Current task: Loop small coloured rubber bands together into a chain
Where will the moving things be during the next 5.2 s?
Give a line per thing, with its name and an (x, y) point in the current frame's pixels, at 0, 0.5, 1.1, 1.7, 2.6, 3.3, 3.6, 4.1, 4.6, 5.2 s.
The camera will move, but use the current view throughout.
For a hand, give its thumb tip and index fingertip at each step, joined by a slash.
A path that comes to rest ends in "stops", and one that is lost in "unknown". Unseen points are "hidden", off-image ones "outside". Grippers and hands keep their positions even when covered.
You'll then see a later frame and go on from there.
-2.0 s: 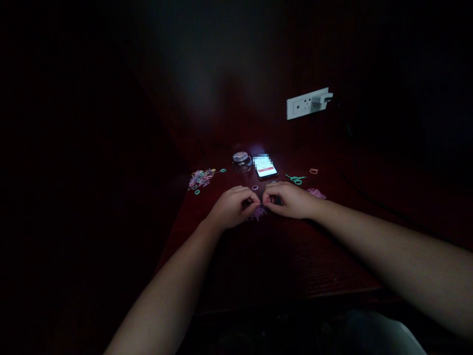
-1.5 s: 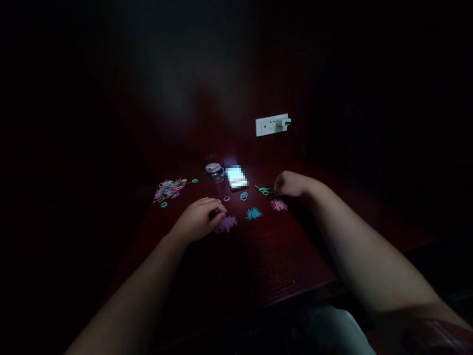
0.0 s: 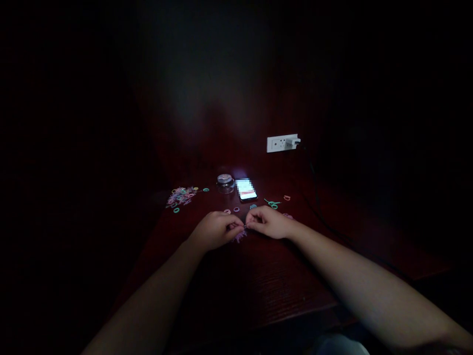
small pink rubber band: (245, 227) (244, 224) (243, 224) (244, 223) (243, 222) (259, 213) hidden hidden hidden hidden
left hand: (242, 229)/(243, 230) (240, 227)/(240, 228) (240, 227)/(241, 227) (238, 226)/(239, 226) (240, 226)/(241, 223) (234, 221)/(234, 223) (233, 223)/(233, 225) (233, 223)/(233, 225) (196, 214)/(193, 209) (200, 206)/(192, 202)
right hand: (246, 227)/(248, 228) (245, 224)/(248, 226) (247, 224)/(246, 226) (247, 222)/(247, 223) (246, 223)/(246, 224) (262, 220)/(263, 220) (288, 213)/(286, 213) (289, 221)/(291, 222) (276, 198)/(275, 201) (263, 208)/(263, 212)

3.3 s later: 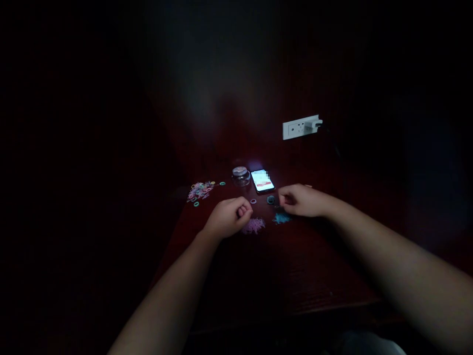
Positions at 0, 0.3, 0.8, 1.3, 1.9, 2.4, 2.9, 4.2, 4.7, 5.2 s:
left hand: (252, 214)/(253, 216) (252, 216)/(252, 218) (252, 216)/(251, 218) (216, 208)/(213, 203) (219, 200)/(211, 197) (211, 203)/(211, 202) (210, 213)/(211, 212) (211, 208)/(211, 208) (206, 204)/(207, 202) (215, 214)/(212, 215)
right hand: (282, 213)/(284, 213) (312, 206)/(310, 206) (314, 215)/(316, 215) (297, 190)/(297, 193) (283, 201)/(284, 205) (282, 202)/(282, 206) (281, 203)/(281, 208) (279, 207)/(280, 211) stops

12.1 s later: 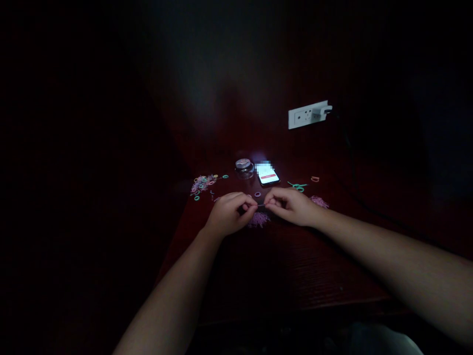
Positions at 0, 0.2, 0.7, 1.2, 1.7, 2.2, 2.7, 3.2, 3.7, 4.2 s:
small pink rubber band: (261, 205) (262, 206) (269, 198) (323, 195) (325, 198) hidden hidden hidden hidden hidden
left hand: (255, 207)/(256, 208) (255, 207)/(257, 208) (253, 207)/(254, 208) (251, 208)/(251, 209) (251, 208)/(252, 208) (247, 205)/(246, 205) (213, 193)/(213, 194) (210, 208)/(211, 201) (216, 202)/(214, 195) (213, 202)/(213, 195)
right hand: (267, 207)/(267, 207) (267, 207)/(269, 209) (276, 200)/(280, 203) (333, 199)/(335, 200) (330, 201)/(332, 202) (329, 200)/(331, 201) (331, 195)/(335, 198) (336, 186)/(339, 189) stops

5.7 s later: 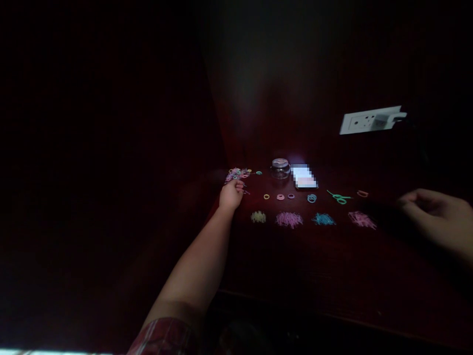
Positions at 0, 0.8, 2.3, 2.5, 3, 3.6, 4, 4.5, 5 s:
left hand: (240, 191)/(244, 186) (296, 201)/(296, 193) (293, 201)/(293, 192) (295, 203)/(295, 193) (294, 202)/(295, 193) (295, 203)/(295, 203) (294, 203)/(294, 204) (296, 204)/(296, 205) (299, 207)/(299, 207)
right hand: (397, 204)/(399, 206) (301, 203)/(298, 203) (309, 203)/(308, 204) (306, 204)/(304, 203) (307, 203)/(304, 205) (303, 206)/(301, 204) (306, 206)/(303, 206) (304, 207)/(303, 208) (305, 209)/(305, 210)

